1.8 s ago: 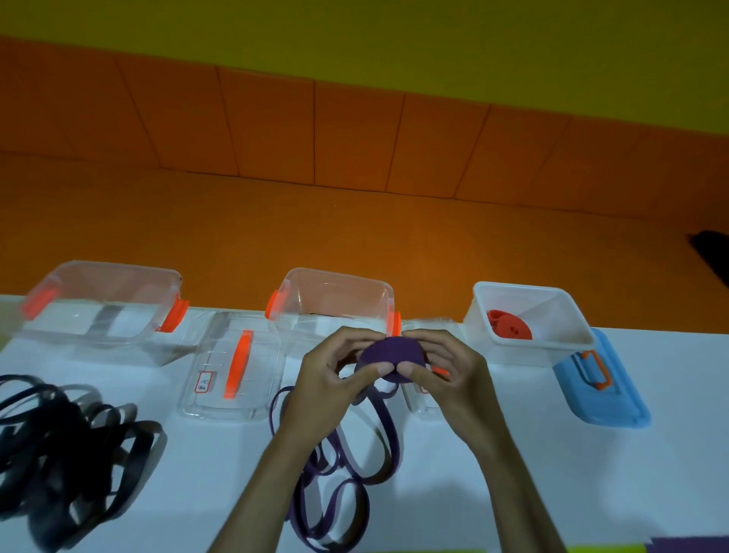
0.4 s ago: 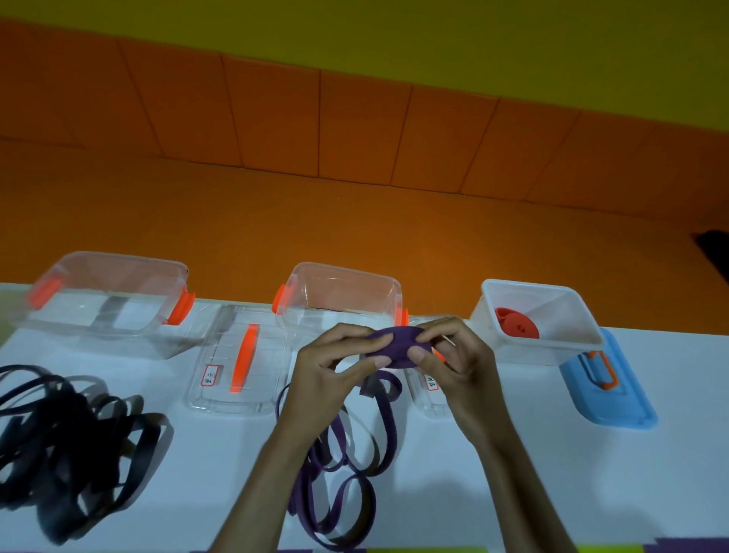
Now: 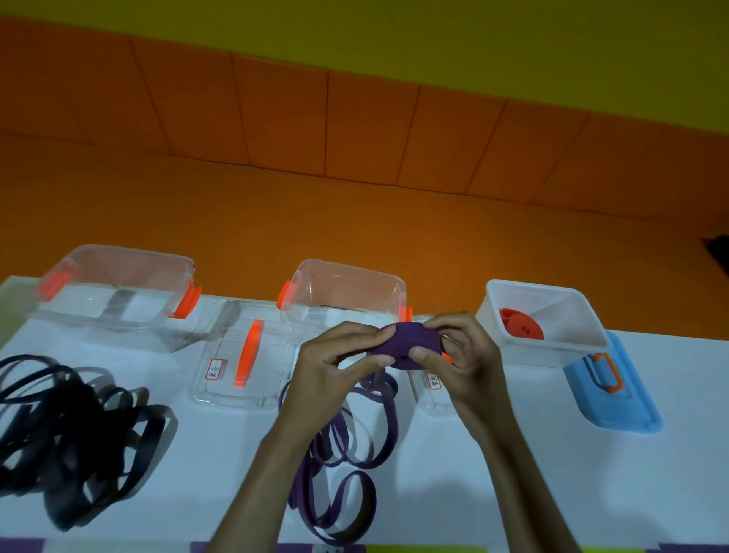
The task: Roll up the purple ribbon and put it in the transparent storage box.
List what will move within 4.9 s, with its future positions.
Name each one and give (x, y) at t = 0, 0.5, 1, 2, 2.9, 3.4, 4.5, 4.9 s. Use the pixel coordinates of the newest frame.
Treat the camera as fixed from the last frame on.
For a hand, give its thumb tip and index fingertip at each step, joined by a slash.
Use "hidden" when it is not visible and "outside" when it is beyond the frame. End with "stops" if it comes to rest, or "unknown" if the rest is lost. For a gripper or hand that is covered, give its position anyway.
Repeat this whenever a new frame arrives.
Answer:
purple ribbon: (406, 344) (419, 356) (427, 333) (426, 324) (443, 344) (437, 359) (429, 372) (425, 365)
left hand: (387, 357)/(390, 323) (407, 348)/(411, 321) (412, 338)/(409, 308) (411, 324)/(402, 298) (411, 354)/(413, 329) (405, 366)/(407, 323) (412, 364)/(401, 342) (409, 361)/(406, 332)
right hand: (412, 348)/(430, 321) (426, 352)/(444, 338) (437, 326)/(458, 318) (428, 315)/(449, 303) (439, 338)/(453, 315) (435, 352)/(453, 332) (426, 367)/(444, 344) (424, 360)/(440, 339)

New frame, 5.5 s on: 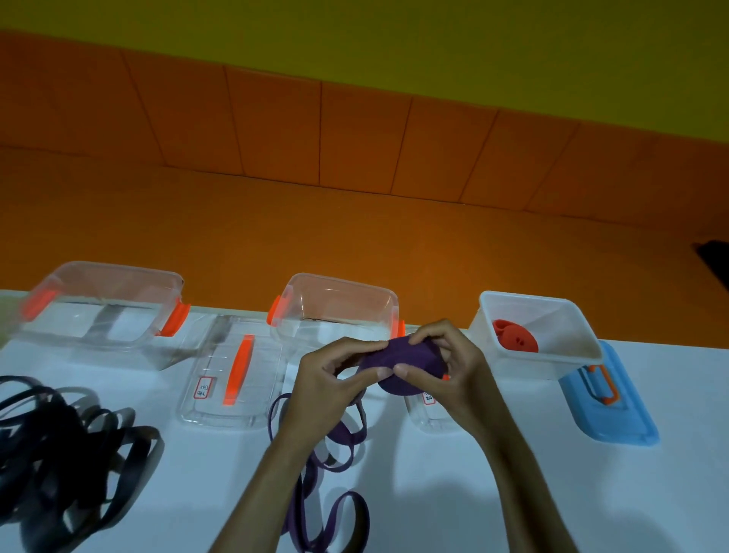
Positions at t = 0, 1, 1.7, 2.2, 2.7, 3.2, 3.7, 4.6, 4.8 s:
purple ribbon: (406, 365) (410, 370) (409, 399) (409, 401) (408, 412) (398, 416) (404, 419) (408, 395) (411, 392)
left hand: (389, 366)/(385, 335) (394, 374)/(389, 350) (391, 396)/(385, 366) (386, 410)/(379, 387) (388, 412)/(382, 369) (381, 409)/(375, 375) (379, 406)/(376, 379) (325, 409)/(320, 391) (325, 402)/(319, 401)
right hand: (400, 363)/(413, 340) (405, 359)/(415, 339) (410, 384)/(419, 366) (405, 394)/(420, 365) (410, 402)/(429, 365) (403, 399)/(406, 379) (390, 400)/(407, 373) (402, 370)/(408, 355) (408, 368)/(414, 353)

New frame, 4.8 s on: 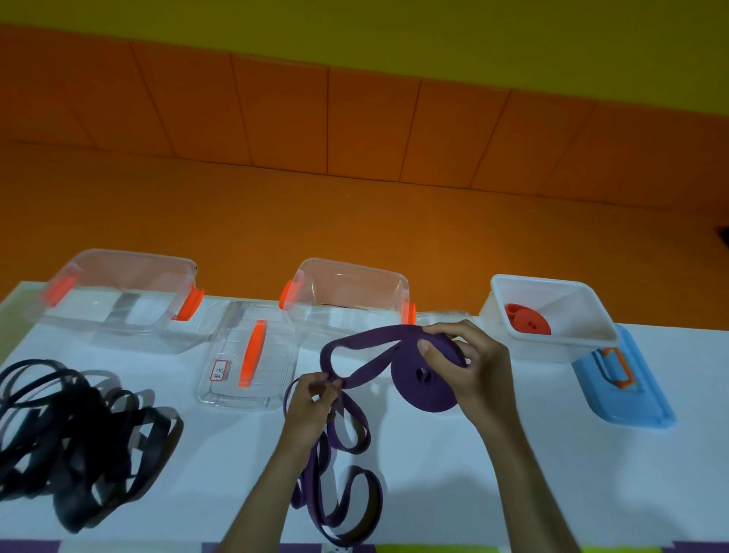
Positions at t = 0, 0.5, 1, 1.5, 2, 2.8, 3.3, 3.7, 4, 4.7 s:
purple ribbon: (423, 371) (434, 375) (442, 377) (430, 382) (434, 382) (431, 385) (416, 388) (404, 375) (409, 371) (437, 377)
left hand: (337, 382)/(332, 381) (322, 388)/(331, 386) (314, 417)/(326, 415) (380, 367)/(372, 330) (412, 368)/(406, 347) (414, 370)/(409, 348) (394, 375)/(388, 355) (374, 368)/(367, 358) (381, 372)/(369, 357) (405, 376)/(393, 366)
right hand: (420, 346)/(426, 330) (427, 353)/(436, 338) (447, 353)/(458, 337) (422, 371)/(425, 348) (442, 354)/(437, 343) (423, 367)/(432, 344) (408, 364)/(421, 343) (395, 353)/(411, 332) (403, 347)/(416, 334) (442, 354)/(449, 347)

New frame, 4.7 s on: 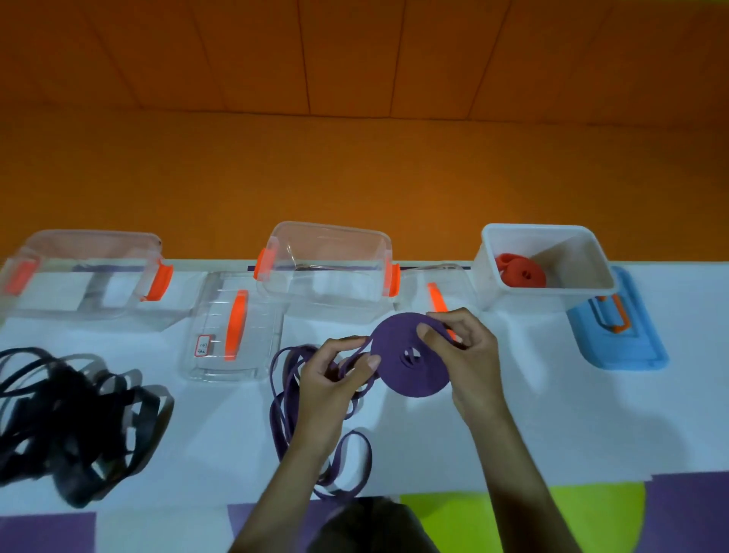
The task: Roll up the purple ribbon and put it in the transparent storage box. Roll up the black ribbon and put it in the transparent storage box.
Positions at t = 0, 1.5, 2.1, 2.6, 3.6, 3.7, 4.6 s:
purple ribbon: (411, 355) (328, 263) (335, 288) (338, 288) (335, 282) stops
purple ribbon: (292, 413) (292, 413) (292, 413) (292, 413) (292, 413) (292, 413) (347, 358)
left hand: (376, 358)/(366, 344) (312, 259)/(300, 247) (320, 274)/(319, 269) (322, 274)/(316, 274) (300, 285)/(311, 279) (289, 308)/(302, 301) (335, 380)/(324, 331)
right hand: (417, 330)/(425, 321) (346, 257)/(353, 257) (345, 294)/(350, 300) (350, 284)/(357, 285) (359, 305)/(351, 299) (357, 339)/(349, 333) (369, 368)/(349, 358)

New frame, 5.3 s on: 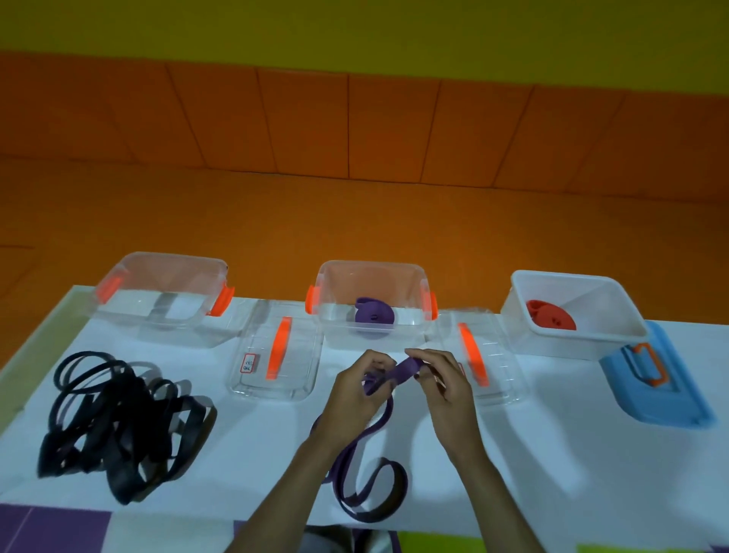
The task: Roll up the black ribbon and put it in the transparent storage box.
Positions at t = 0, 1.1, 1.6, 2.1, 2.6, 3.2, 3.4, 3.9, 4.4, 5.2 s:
purple ribbon: (401, 372) (408, 369) (411, 359) (411, 356) (411, 351) (415, 343) (411, 348) (403, 346) (402, 346) (413, 335)
left hand: (393, 380)/(393, 368) (407, 364)/(407, 342) (410, 351)/(413, 339) (410, 359)/(416, 339) (415, 352)/(409, 341) (406, 346)/(406, 334) (412, 347)/(410, 334) (409, 343)/(399, 327) (401, 350)/(399, 329) (404, 335)/(408, 316)
right hand: (423, 368)/(408, 351) (419, 348)/(426, 345) (424, 345)/(414, 344) (419, 350)/(406, 345) (421, 341)/(426, 328) (425, 347)/(432, 346) (420, 349)/(433, 355) (418, 344)/(427, 347) (411, 342)/(422, 337) (424, 342)/(434, 330)

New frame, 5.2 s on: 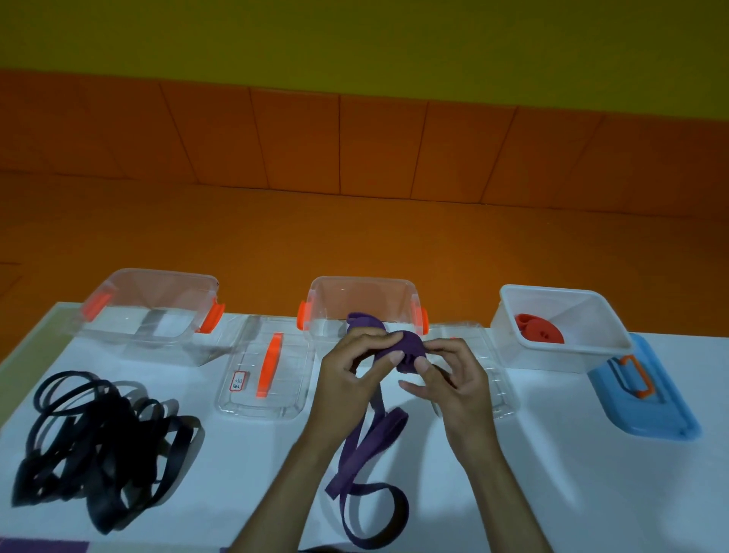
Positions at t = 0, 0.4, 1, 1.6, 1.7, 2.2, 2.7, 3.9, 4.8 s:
purple ribbon: (404, 350) (408, 350) (398, 353) (393, 350) (389, 347) (391, 351) (396, 366) (394, 363) (333, 341)
left hand: (396, 351)/(399, 332) (401, 354)/(402, 332) (396, 355)/(389, 335) (379, 353)/(379, 329) (380, 347)/(376, 325) (382, 353)/(377, 329) (381, 364)/(382, 340) (383, 360)/(381, 334) (320, 346)/(315, 321)
right hand: (415, 358)/(424, 346) (418, 358)/(427, 350) (409, 349)/(426, 357) (407, 349)/(418, 344) (403, 351)/(415, 335) (399, 354)/(416, 341) (398, 368)/(424, 368) (404, 359)/(420, 356) (344, 337)/(357, 325)

